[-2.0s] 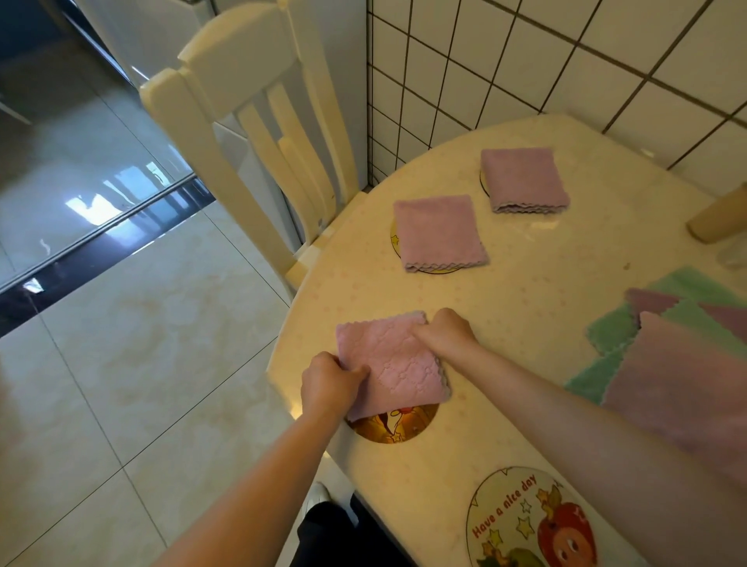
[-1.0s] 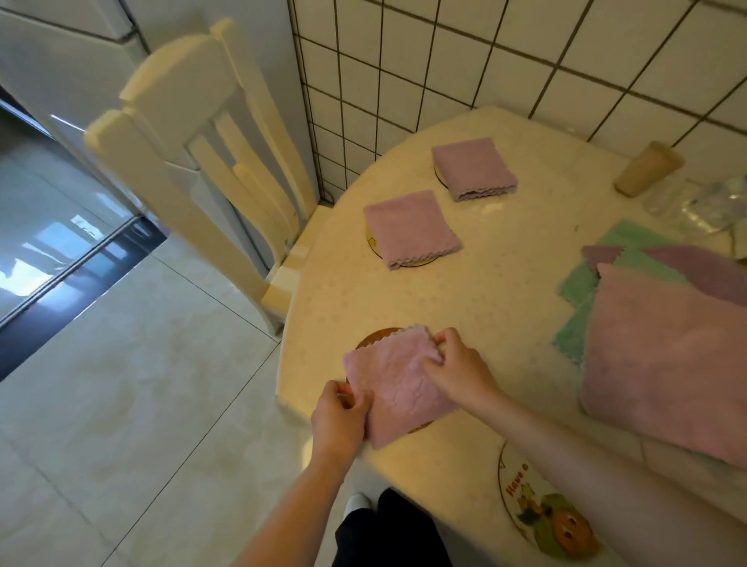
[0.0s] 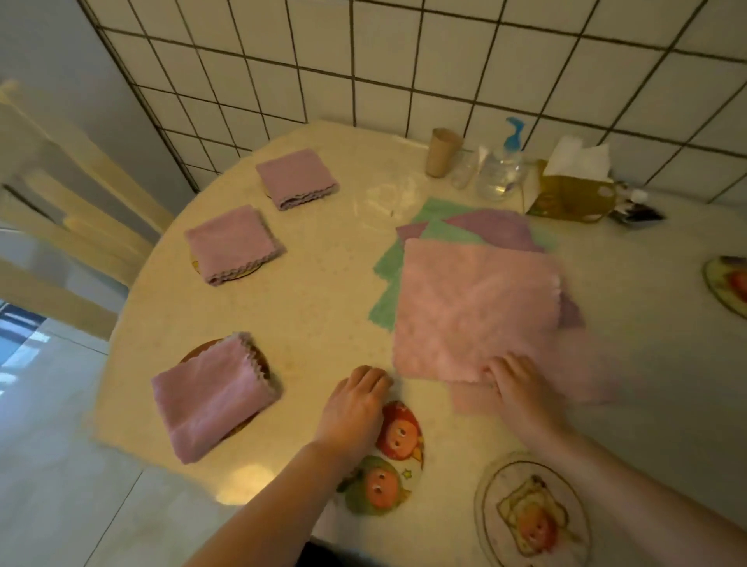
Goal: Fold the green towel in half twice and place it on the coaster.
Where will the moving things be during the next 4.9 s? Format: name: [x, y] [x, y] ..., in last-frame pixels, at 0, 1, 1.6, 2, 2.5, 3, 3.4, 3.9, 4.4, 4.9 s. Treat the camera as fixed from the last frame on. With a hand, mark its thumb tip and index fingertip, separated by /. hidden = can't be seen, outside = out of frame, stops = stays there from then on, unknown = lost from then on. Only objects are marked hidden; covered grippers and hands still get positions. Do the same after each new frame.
two-sided green and pink towel: [476, 311] [477, 283] [427, 333] [383, 474] [386, 450] [383, 434] [386, 431] [382, 427] stops
left hand: [382, 406]/[395, 372] [395, 316]/[402, 313] [314, 363]/[325, 340] outside/[286, 552] [282, 442]/[281, 446] [295, 398]/[297, 411] [294, 391]/[293, 399] [386, 517]/[389, 480] [314, 513]/[316, 471] [321, 510]/[316, 471]
right hand: [497, 401]/[490, 383] [563, 309]/[560, 305] [548, 387]/[551, 388] outside [485, 445]/[484, 439] [465, 391]/[468, 390] [462, 383]/[469, 388] [462, 517]/[422, 476] [477, 514]/[437, 480] [484, 490]/[446, 462]

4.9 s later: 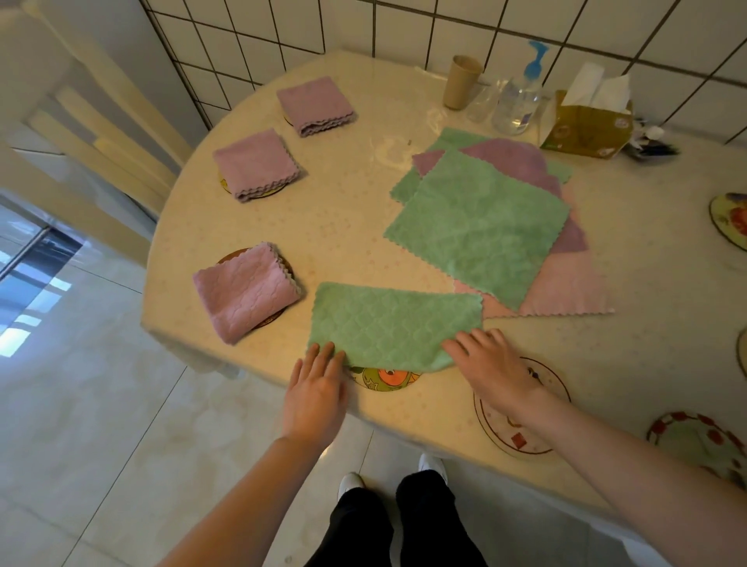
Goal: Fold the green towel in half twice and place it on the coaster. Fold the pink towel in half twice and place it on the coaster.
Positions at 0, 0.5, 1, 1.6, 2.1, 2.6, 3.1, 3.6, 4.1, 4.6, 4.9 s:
two-sided green and pink towel: [394, 327] [414, 346] [421, 372] [379, 342] [377, 347] [373, 349] [383, 327] [391, 345] [400, 342] [396, 324] [396, 324]
two-sided pink and green towel: [480, 224] [480, 224] [480, 224] [480, 224] [480, 224] [480, 224] [480, 224] [480, 224] [480, 224] [476, 214] [479, 198]
left hand: [342, 385]/[338, 357] [447, 400]/[446, 371] [445, 427]/[448, 394] [360, 364]/[370, 359] [359, 366]/[362, 386] [382, 382]/[358, 384] [369, 342]/[364, 346] [362, 373]/[355, 379] [405, 331]/[399, 311] [478, 296]/[480, 276] [423, 227]/[424, 224]
right hand: [484, 373]/[452, 351] [487, 401]/[470, 393] [478, 343]/[431, 357] [409, 321]/[407, 324] [399, 318]/[401, 311] [387, 338]/[403, 308] [398, 303]/[395, 305] [419, 324]/[421, 319] [503, 309]/[499, 302] [514, 284]/[517, 280] [544, 201]/[537, 202]

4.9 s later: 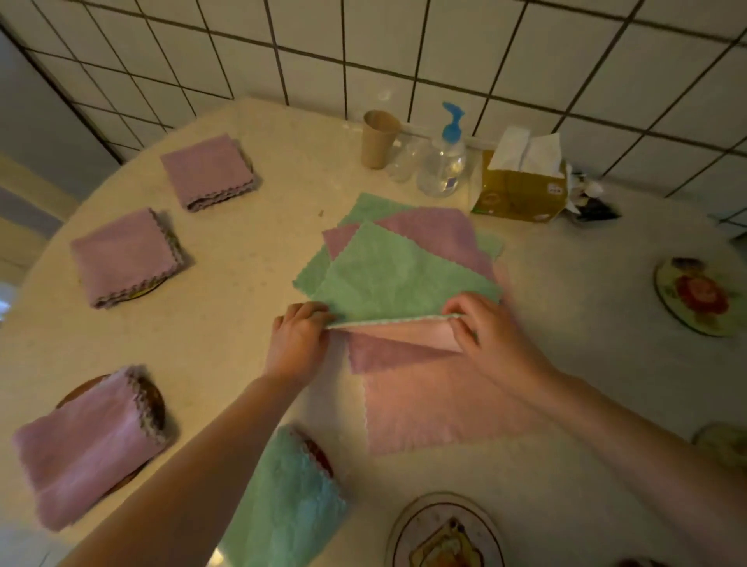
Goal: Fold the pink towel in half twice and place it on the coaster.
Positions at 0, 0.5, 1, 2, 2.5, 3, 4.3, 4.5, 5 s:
two-sided pink and green towel: [397, 286] [460, 242] [509, 402] [488, 383] [484, 374] [495, 378] [504, 404] [521, 460] [516, 483]
left hand: [325, 334]/[330, 326] [358, 226]/[371, 215] [424, 481]/[439, 459] [413, 347]/[414, 360] [411, 335]/[408, 344] [411, 336]/[411, 330] [552, 465]/[550, 415] [557, 523]/[565, 490] [573, 562]/[549, 497]
right hand: [455, 321]/[448, 318] [585, 216]/[579, 210] [636, 499]/[620, 493] [580, 359]/[576, 361] [576, 337]/[575, 345] [587, 398]/[582, 377] [617, 476]/[591, 459] [606, 550]/[599, 537] [585, 491]/[535, 476]

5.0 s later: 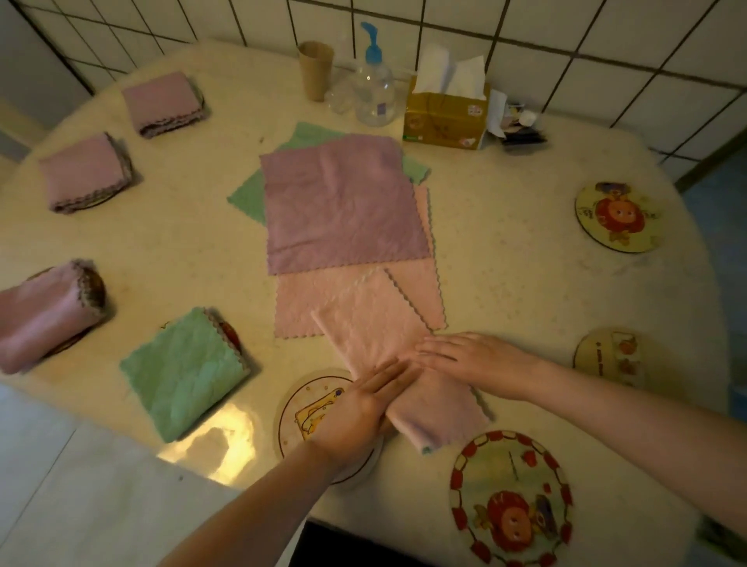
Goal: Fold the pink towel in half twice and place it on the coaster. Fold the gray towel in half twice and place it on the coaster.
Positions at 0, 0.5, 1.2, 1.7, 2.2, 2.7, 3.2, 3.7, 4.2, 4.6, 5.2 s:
two-sided pink and green towel: [397, 360] [372, 322] [370, 322] [372, 322] [359, 350] [329, 431] [327, 425] stops
two-sided mauve and gray towel: [342, 203] [342, 203] [342, 203] [342, 203] [342, 203] [342, 203] [342, 203] [342, 203] [341, 207] [335, 177] [473, 234]
left hand: [414, 404]/[417, 366] [351, 334]/[358, 340] [335, 325]/[327, 329] [336, 306]/[325, 309] [315, 338]/[314, 324] [278, 423]/[268, 422] [270, 412]/[270, 384] [312, 295]/[319, 268] [340, 267]/[341, 241] [273, 215]/[287, 205] [402, 281]/[412, 260]
right hand: [465, 374]/[415, 355] [407, 305]/[416, 310] [403, 304]/[418, 309] [382, 326]/[414, 314] [387, 332]/[394, 329] [375, 427]/[379, 424] [399, 411]/[401, 408] [416, 277]/[405, 261] [416, 259]/[398, 248] [396, 177]/[392, 177] [610, 258]/[594, 245]

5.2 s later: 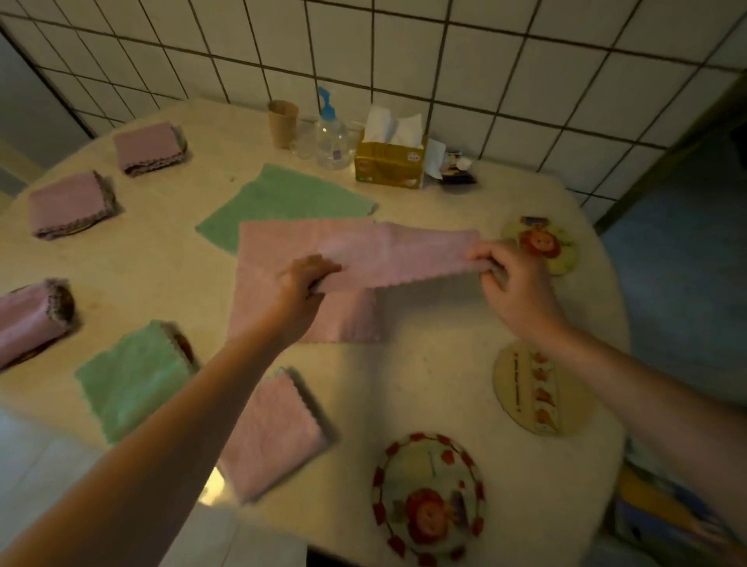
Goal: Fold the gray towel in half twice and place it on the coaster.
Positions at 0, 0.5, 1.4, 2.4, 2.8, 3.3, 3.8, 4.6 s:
two-sided mauve and gray towel: [399, 255] [437, 402] [428, 365] [428, 352] [428, 357] [426, 356] [436, 373] [443, 437]
left hand: [323, 290]/[334, 273] [375, 473]/[390, 450] [355, 336]/[356, 346] [442, 424]/[440, 375] [391, 425]/[389, 386] [383, 422]/[379, 389] [429, 436]/[433, 382] [434, 495]/[451, 461]
right hand: [483, 268]/[470, 257] [533, 483]/[512, 475] [496, 330]/[498, 336] [477, 395]/[463, 368] [508, 414]/[477, 387] [491, 416]/[476, 387] [516, 444]/[488, 422] [518, 444]/[462, 433]

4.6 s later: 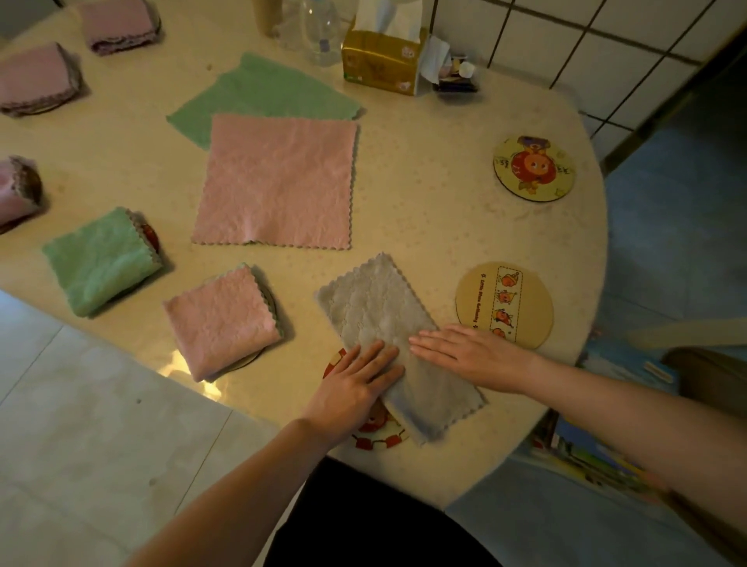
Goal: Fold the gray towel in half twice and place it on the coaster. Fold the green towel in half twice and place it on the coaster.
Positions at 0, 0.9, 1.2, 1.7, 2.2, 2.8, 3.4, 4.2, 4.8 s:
two-sided mauve and gray towel: [397, 345] [372, 305] [371, 306] [367, 305] [368, 282] [379, 394] [377, 399] [381, 380] [381, 380]
light pink towel: [278, 179] [278, 179] [278, 179] [278, 179] [278, 179] [278, 179] [278, 179] [273, 181] [271, 159]
left hand: [378, 391]/[401, 366] [350, 330]/[354, 331] [342, 322]/[343, 340] [333, 293]/[311, 300] [331, 271]/[323, 275] [330, 389]/[326, 392] [300, 384]/[304, 379] [270, 261]/[287, 233] [220, 219]/[233, 206]
right hand: [469, 357]/[414, 341] [402, 286]/[410, 295] [400, 282]/[410, 289] [388, 302]/[417, 285] [399, 259]/[403, 267] [425, 384]/[423, 383] [429, 377]/[431, 366] [347, 257]/[338, 240] [323, 168]/[323, 158]

